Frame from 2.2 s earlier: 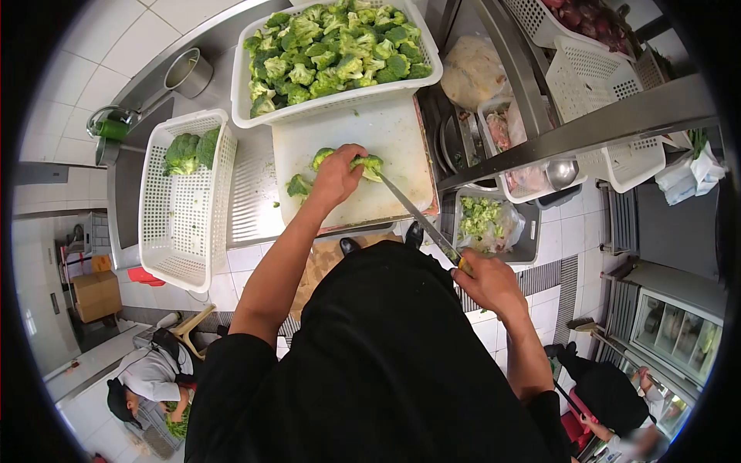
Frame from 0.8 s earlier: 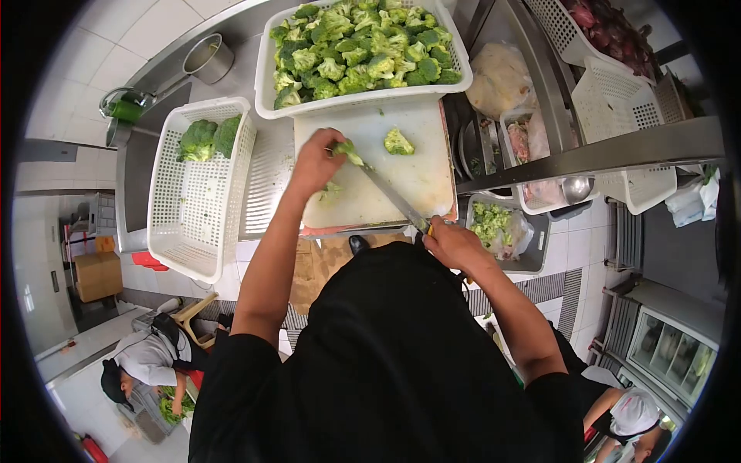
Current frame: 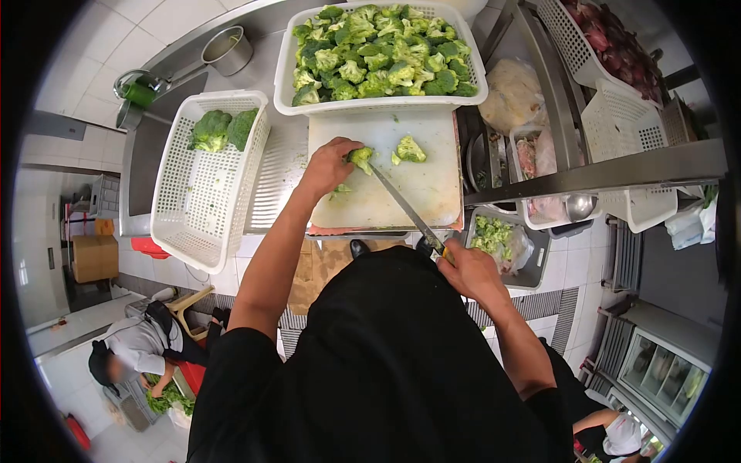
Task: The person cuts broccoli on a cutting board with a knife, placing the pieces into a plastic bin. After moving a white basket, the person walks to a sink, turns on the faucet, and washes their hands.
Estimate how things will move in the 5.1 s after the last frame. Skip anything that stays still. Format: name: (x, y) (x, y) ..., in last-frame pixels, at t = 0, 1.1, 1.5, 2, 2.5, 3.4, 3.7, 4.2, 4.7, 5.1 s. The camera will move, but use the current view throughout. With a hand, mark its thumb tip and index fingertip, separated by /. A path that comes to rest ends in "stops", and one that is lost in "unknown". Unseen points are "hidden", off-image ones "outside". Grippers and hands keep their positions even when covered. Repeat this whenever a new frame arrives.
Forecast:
long knife with yellow handle: (417, 220) (433, 233) (428, 231) (482, 224) (459, 223) (388, 231) (372, 202) (473, 240) (410, 195) (385, 186)
large broccoli head: (211, 131) (211, 131) (211, 131) (211, 131) (211, 131) (216, 125) (218, 125) (206, 131) (283, 155) (350, 179)
pale broccoli wedge: (409, 150) (409, 150) (409, 150) (413, 153) (383, 162) hidden hidden hidden hidden hidden
small broccoli floret: (339, 189) (339, 189) (323, 147) hidden hidden hidden hidden hidden hidden hidden
left hand: (350, 162)/(358, 142) (332, 104)/(327, 64) (323, 157)/(327, 141) (399, 157)/(416, 139) (377, 167)/(378, 150) (213, 134)/(206, 109) (218, 137)/(216, 105) (202, 125)/(192, 118) (262, 143)/(260, 131) (334, 164)/(317, 147)
right hand: (442, 258)/(450, 247) (453, 264)/(464, 258) (449, 264)/(458, 257) (483, 260)/(485, 263) (470, 263)/(478, 263) (417, 268)/(427, 258) (373, 229)/(382, 233) (461, 277)/(469, 278) (427, 240)/(436, 227) (401, 224)/(409, 213)

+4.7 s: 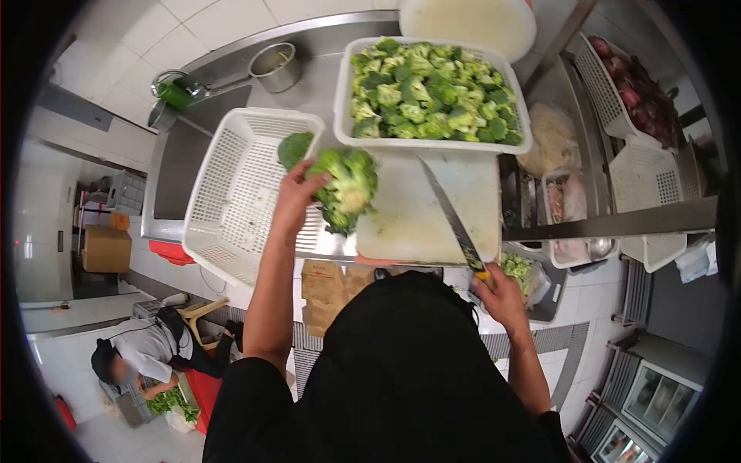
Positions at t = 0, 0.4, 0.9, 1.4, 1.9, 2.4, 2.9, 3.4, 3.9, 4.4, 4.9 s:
long knife with yellow handle: (461, 235) (437, 225) (422, 186) (419, 183) (407, 199) (412, 192) (429, 212) (413, 187) (425, 168) (411, 201) (409, 203)
large broccoli head: (344, 185) (406, 215) (404, 218) (403, 220) (407, 221) (417, 224) (413, 225) (402, 219) (408, 211) (404, 220) (399, 222)
left hand: (325, 172)/(321, 158) (391, 200)/(374, 181) (399, 231)/(386, 211) (395, 234)/(381, 213) (398, 238)/(397, 212) (400, 237)/(415, 213) (405, 245)/(406, 222) (399, 229)/(378, 213) (395, 227)/(389, 203) (402, 246)/(404, 223) (397, 233)/(379, 211)
right hand: (474, 278)/(481, 266) (450, 262)/(456, 252) (443, 238)/(447, 225) (438, 222)/(444, 213) (426, 225)/(430, 215) (430, 238)/(436, 227) (436, 232)/(440, 220) (429, 236)/(435, 225) (437, 223)/(441, 211) (429, 233)/(435, 226) (423, 230)/(428, 219)

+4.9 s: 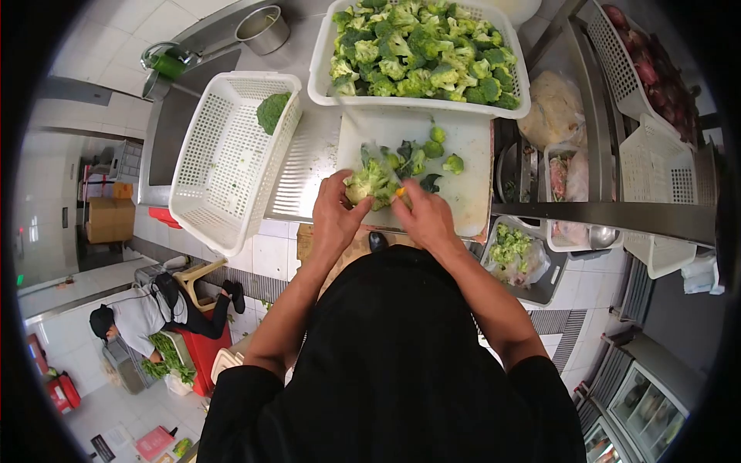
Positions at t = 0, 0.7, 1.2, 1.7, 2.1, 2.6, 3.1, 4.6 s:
long knife with yellow handle: (382, 166) (383, 174) (389, 133) (392, 121) (411, 168) (426, 215) (417, 218) (512, 321)
large broccoli head: (370, 185) (374, 196) (378, 185) (374, 176) (311, 190) (312, 186) (308, 180) (451, 201)
left hand: (368, 197)/(350, 173) (377, 205)/(366, 178) (366, 185)/(350, 178) (361, 185)/(354, 177) (364, 200)/(348, 171) (371, 204)/(359, 173) (365, 201)/(358, 179) (485, 268)/(502, 241)
right hand: (396, 196)/(403, 184) (399, 196)/(407, 185) (407, 192)/(416, 184) (410, 173)/(420, 162) (433, 222)/(442, 208) (460, 276)/(469, 262) (451, 264)/(462, 251) (504, 334)/(498, 337)

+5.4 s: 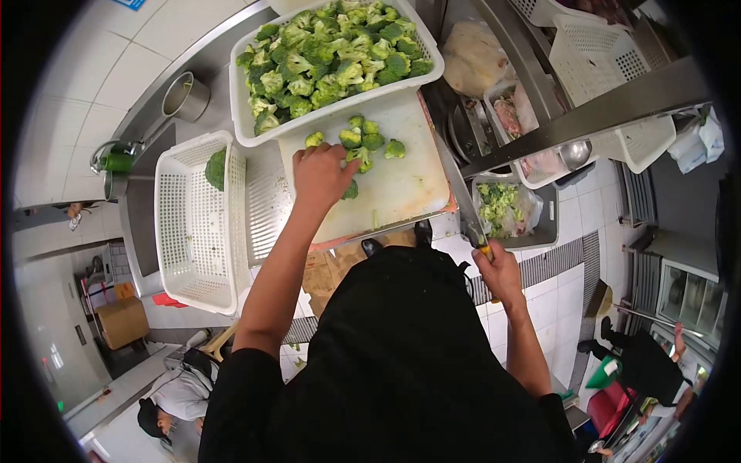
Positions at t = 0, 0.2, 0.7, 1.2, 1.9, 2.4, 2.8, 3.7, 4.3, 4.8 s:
long knife with yellow handle: (468, 211) (450, 214) (445, 240) (439, 236) (444, 235) (439, 234) (438, 233) (437, 232) (435, 228) (442, 198)
handful of broccoli florets: (366, 153) (368, 150) (388, 168) (387, 171) (392, 157) (378, 141) (249, 46) hidden hidden hidden
handful of small broccoli florets: (357, 130) (357, 130) (357, 130) (357, 130) (357, 130) (357, 130) (357, 130) (367, 131) (388, 34) hidden
left hand: (356, 161)/(344, 149) (359, 165)/(354, 144) (375, 176)/(382, 157) (375, 179)/(381, 163) (382, 175)/(397, 137) (380, 158)/(386, 119) (259, 51)/(250, 35) (370, 146)/(365, 116) (396, 44)/(387, 21) (330, 163)/(327, 132)
right hand: (474, 249)/(485, 251) (466, 253)/(477, 251) (468, 280)/(477, 272) (463, 275)/(472, 266) (473, 271)/(483, 264) (466, 270)/(476, 264) (464, 271)/(475, 264) (462, 269)/(472, 263) (465, 268)/(473, 261) (463, 250)/(471, 236)

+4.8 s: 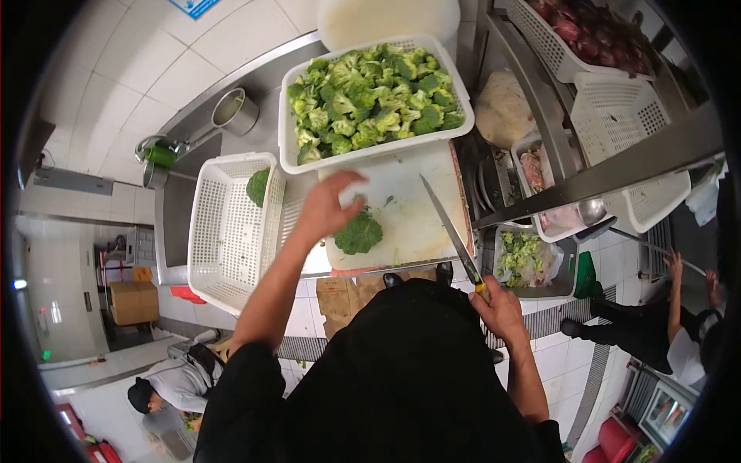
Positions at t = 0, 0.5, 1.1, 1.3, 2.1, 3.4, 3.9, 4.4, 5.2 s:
long knife with yellow handle: (459, 245) (408, 278) (415, 231) (438, 234) (527, 277) (419, 264) (384, 226) (417, 265) (416, 262)
large broccoli head: (358, 233) (319, 203) (327, 215) (350, 221) (349, 222) (375, 218) (379, 212) (385, 204) (385, 204)
left hand: (362, 202)/(362, 173) (309, 202)/(311, 189) (312, 207)/(320, 199) (338, 213)/(342, 210) (431, 216)/(438, 205) (378, 230)/(364, 206) (377, 231)/(366, 207) (353, 227)/(347, 202) (353, 218)/(349, 192)
right hand: (471, 294)/(481, 282) (443, 304)/(450, 291) (423, 265)/(431, 264) (448, 271)/(456, 271) (520, 318)/(527, 315) (442, 305)/(455, 296) (400, 253)/(411, 248) (444, 297)/(456, 291) (449, 291)/(457, 281)

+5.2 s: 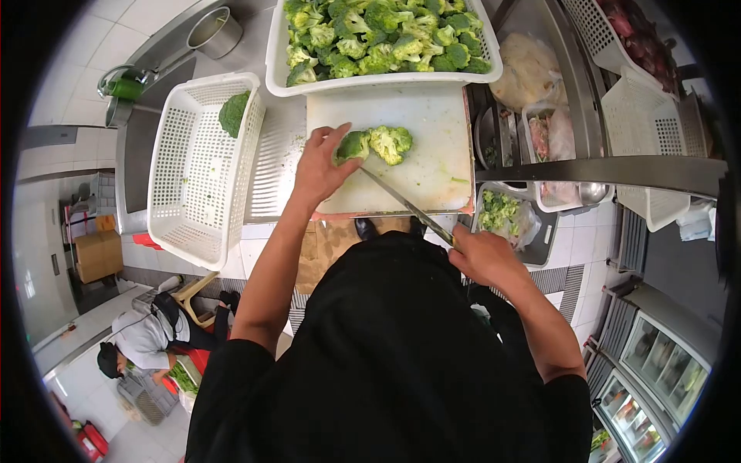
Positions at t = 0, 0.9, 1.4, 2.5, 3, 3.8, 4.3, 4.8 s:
long knife with yellow handle: (418, 213) (405, 198) (406, 208) (392, 203) (409, 197) (412, 186) (449, 194) (446, 179)
cut section of broccoli crown: (352, 147) (343, 148) (341, 145) (335, 146) (327, 148) (336, 147) (366, 118) outside
left hand: (349, 154)/(348, 123) (342, 155)/(336, 137) (342, 152)/(334, 135) (322, 159)/(322, 131) (317, 153)/(318, 122) (330, 153)/(333, 119) (370, 128)/(368, 99) outside
right hand: (453, 250)/(463, 239) (427, 231)/(438, 223) (434, 245)/(444, 238) (419, 239)/(430, 229) (438, 241)/(449, 231) (431, 233)/(443, 224) (456, 243)/(467, 239) (457, 235)/(467, 222)

